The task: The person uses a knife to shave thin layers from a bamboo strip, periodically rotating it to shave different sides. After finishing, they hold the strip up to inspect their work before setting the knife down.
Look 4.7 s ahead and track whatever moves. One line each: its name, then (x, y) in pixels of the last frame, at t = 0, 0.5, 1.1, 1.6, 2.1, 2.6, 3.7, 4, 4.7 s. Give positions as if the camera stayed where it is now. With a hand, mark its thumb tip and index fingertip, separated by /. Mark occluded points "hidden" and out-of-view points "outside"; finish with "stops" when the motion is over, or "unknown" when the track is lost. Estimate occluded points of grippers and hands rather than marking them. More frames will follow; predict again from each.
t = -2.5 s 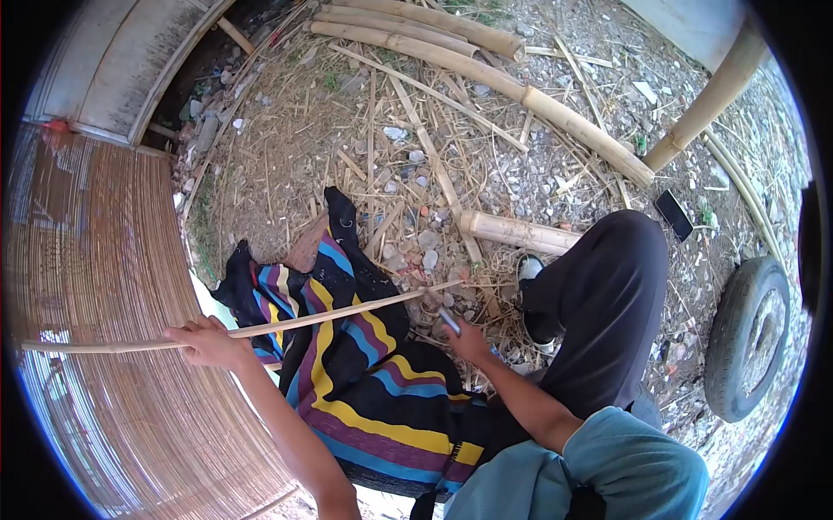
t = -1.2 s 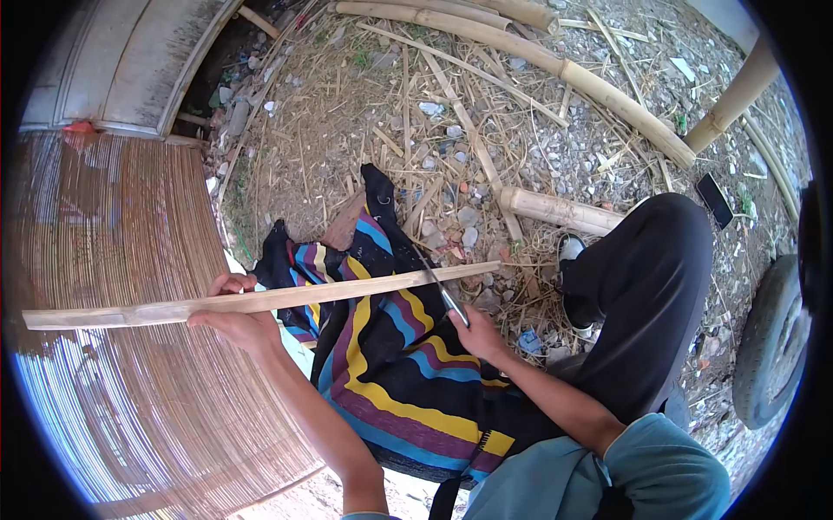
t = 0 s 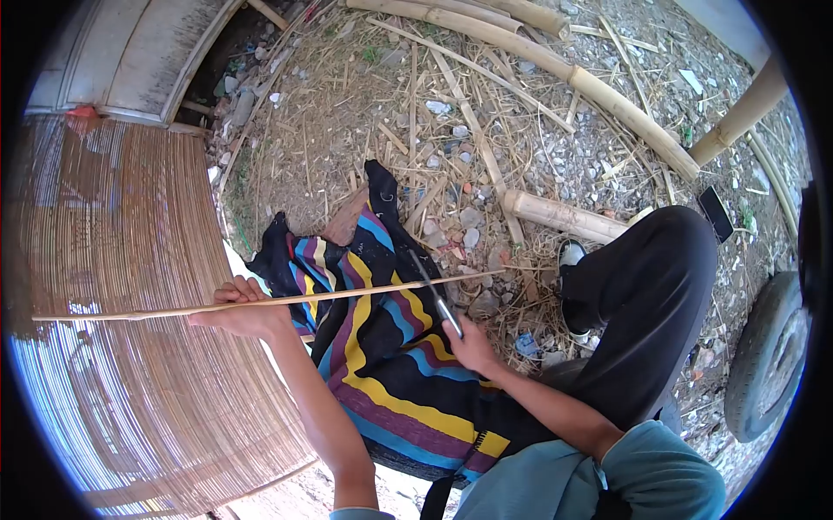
long flat bamboo strip: (267, 303) (276, 309) (276, 311) (282, 307) (288, 304) (289, 311) (280, 313) (285, 306) (235, 260)
knife with shiny metal handle: (436, 296) (442, 300) (437, 298) (464, 297) (504, 296) (467, 294) (494, 294) (481, 291) (503, 281)
right hand: (445, 321)/(451, 321) (452, 324)/(463, 325) (445, 318)/(454, 322) (469, 305)/(471, 316) (499, 302)/(506, 314) (469, 303)/(476, 314) (487, 305)/(491, 325) (482, 305)/(492, 316) (497, 286)/(502, 305)

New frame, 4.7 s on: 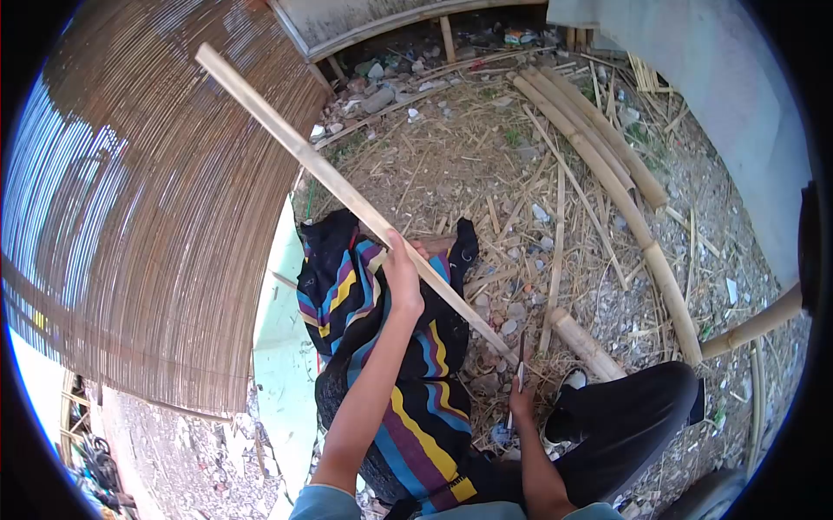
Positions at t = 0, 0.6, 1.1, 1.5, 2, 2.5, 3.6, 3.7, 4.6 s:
long flat bamboo strip: (371, 218) (364, 134) (382, 115) (489, 68) (608, 110) (634, 111) (650, 124) (650, 124) (398, 145)
knife with shiny metal handle: (521, 370) (566, 259) (574, 249) (593, 228) (654, 212) (699, 156) (709, 189) (710, 190) (635, 205)
left hand: (385, 231)/(413, 244) (421, 207)/(425, 215) (434, 208)/(442, 213) (470, 214)/(471, 193) (523, 247)/(508, 215) (535, 255)/(516, 225) (543, 262)/(523, 237) (544, 263)/(523, 239) (460, 219)/(467, 198)
right hand: (515, 372)/(508, 389) (560, 273)/(558, 290) (570, 256)/(558, 276) (580, 240)/(567, 256) (622, 215)/(611, 216) (634, 149)/(631, 151) (648, 170)/(647, 174) (649, 171)/(647, 178) (612, 220)/(609, 224)

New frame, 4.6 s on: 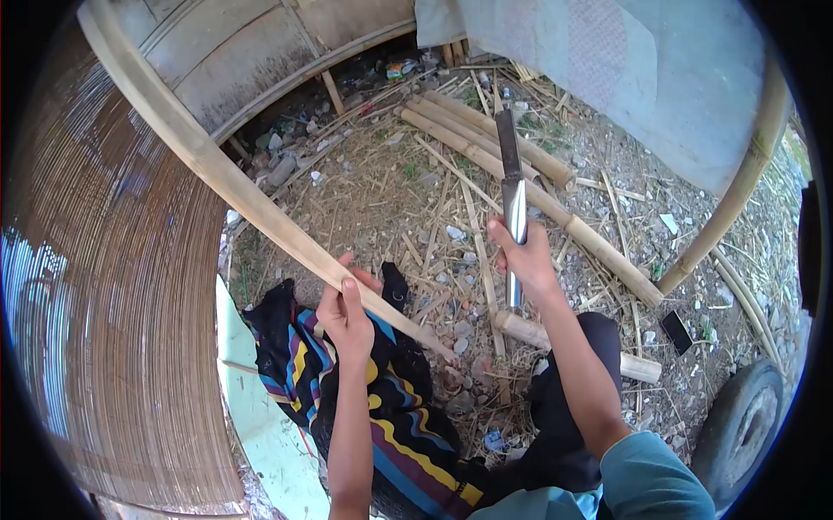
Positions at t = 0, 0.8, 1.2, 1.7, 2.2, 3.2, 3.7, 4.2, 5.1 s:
long flat bamboo strip: (280, 230) (319, 289) (306, 318) (312, 328) (314, 332) (299, 338) (320, 337) (335, 339) (343, 334)
knife with shiny metal handle: (513, 201) (490, 337) (434, 369) (434, 381) (450, 385) (491, 397) (469, 383) (453, 382) (467, 384)
left hand: (348, 276)/(351, 255) (344, 295)/(353, 282) (302, 314)/(343, 323) (303, 314)/(337, 330) (295, 305)/(323, 332) (290, 310)/(307, 336) (292, 302)/(306, 327) (297, 300)/(309, 324) (296, 289)/(309, 318)
right hand: (494, 224)/(495, 228) (486, 351)/(488, 351) (442, 400)/(447, 379) (439, 408)/(451, 397) (451, 404)/(462, 398) (481, 402)/(492, 401) (464, 397)/(476, 391) (454, 395)/(465, 392) (463, 391)/(475, 387)

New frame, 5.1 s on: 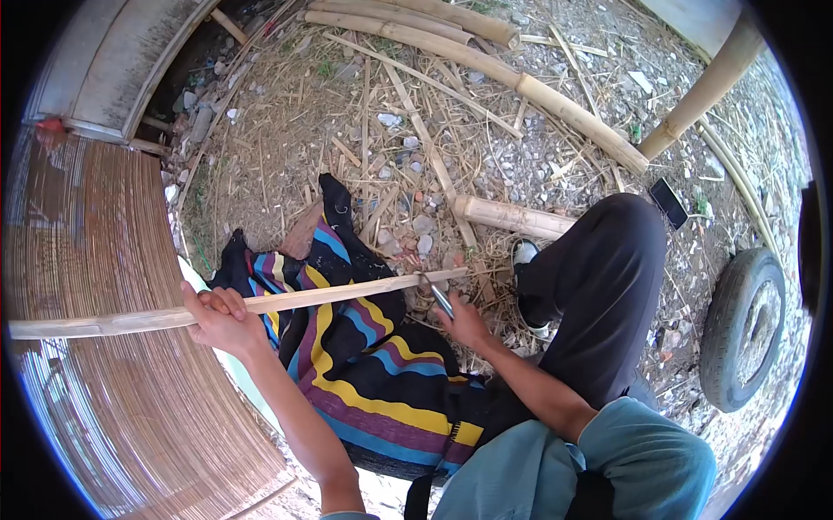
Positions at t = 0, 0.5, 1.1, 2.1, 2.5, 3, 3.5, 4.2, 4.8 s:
long flat bamboo strip: (250, 305) (254, 308) (258, 310) (262, 321) (252, 313) (251, 323) (254, 320) (255, 313) (259, 311)
knife with shiny metal handle: (437, 294) (444, 287) (447, 287) (421, 297) (429, 294) (413, 307) (431, 294) (423, 309) (471, 294)
left hand: (180, 278)/(205, 304) (179, 277)/(203, 303) (181, 287)/(204, 308) (185, 310)/(207, 325) (182, 293)/(205, 313) (187, 305)/(206, 322) (187, 299)/(207, 316) (185, 292)/(208, 314) (186, 290)/(205, 311)
right hand: (435, 305)/(448, 295) (445, 305)/(458, 294) (449, 302)/(459, 290) (430, 308)/(439, 303) (433, 309)/(443, 306) (420, 323)/(434, 320) (432, 308)/(441, 305) (421, 318)/(431, 314) (467, 304)/(477, 308)

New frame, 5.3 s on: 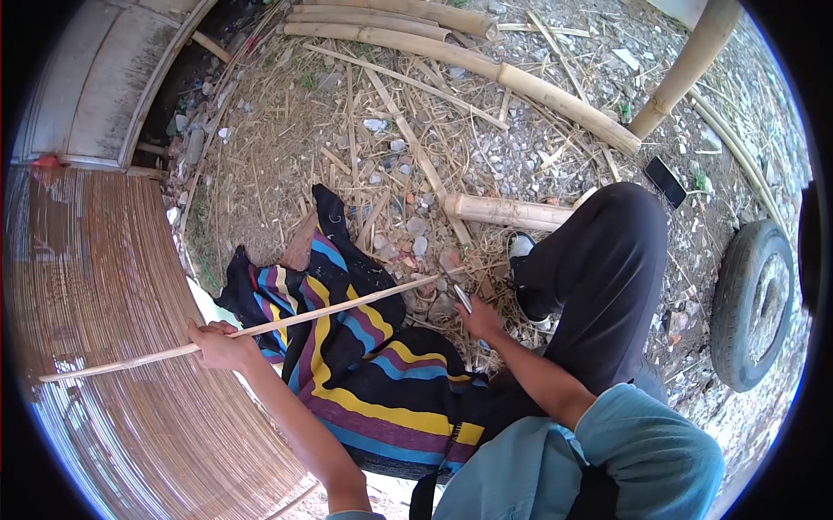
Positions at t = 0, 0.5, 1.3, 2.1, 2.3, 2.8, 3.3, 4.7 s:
long flat bamboo strip: (254, 330) (255, 339) (255, 333) (255, 336) (249, 333) (246, 343) (248, 336) (225, 352)
knife with shiny metal handle: (459, 292) (475, 289) (474, 295) (473, 283) (437, 289) (473, 286) (438, 296) (435, 287)
left hand: (188, 317)/(205, 333) (193, 330)/(208, 344) (189, 320)/(204, 332) (191, 322)/(199, 329) (191, 319)/(198, 325) (196, 327)/(199, 336) (193, 322)/(198, 328) (165, 338)/(197, 345)
right hand: (456, 299)/(467, 299) (471, 300)/(484, 300) (471, 304)/(484, 302) (466, 290)/(479, 290) (439, 300)/(451, 299) (469, 293)/(481, 293) (437, 306)/(451, 302) (436, 302)/(448, 301)

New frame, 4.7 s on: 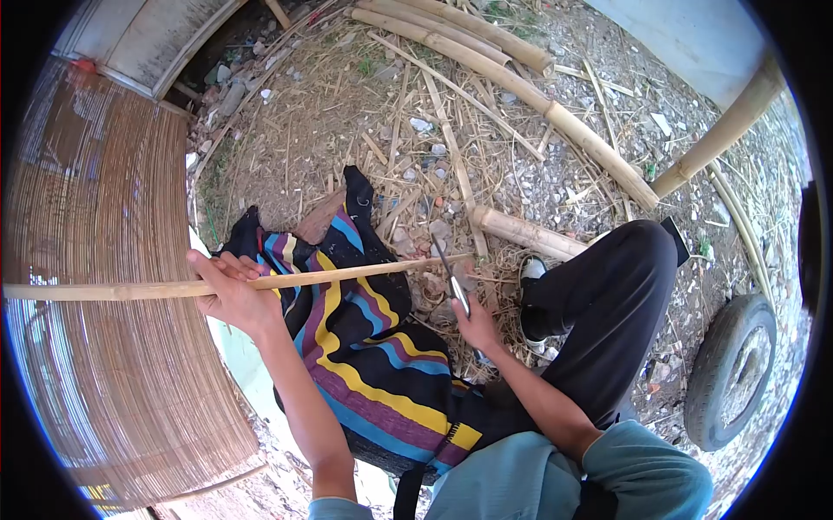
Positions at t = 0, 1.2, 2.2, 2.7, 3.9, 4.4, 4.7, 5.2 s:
long flat bamboo strip: (254, 283) (247, 280) (201, 251) (117, 279) (233, 288) (239, 308) (245, 336) (277, 329)
knife with shiny metal handle: (456, 285) (471, 295) (461, 243) (495, 210) (519, 218) (514, 221) (512, 222) (485, 255)
left hand: (190, 249)/(223, 269) (180, 248)/(210, 265) (210, 233)/(239, 235) (116, 264)/(148, 232) unknown
right hand: (455, 298)/(463, 301) (470, 302)/(479, 308) (457, 267)/(471, 266) (485, 223)/(495, 224) (511, 222)/(508, 237) unknown

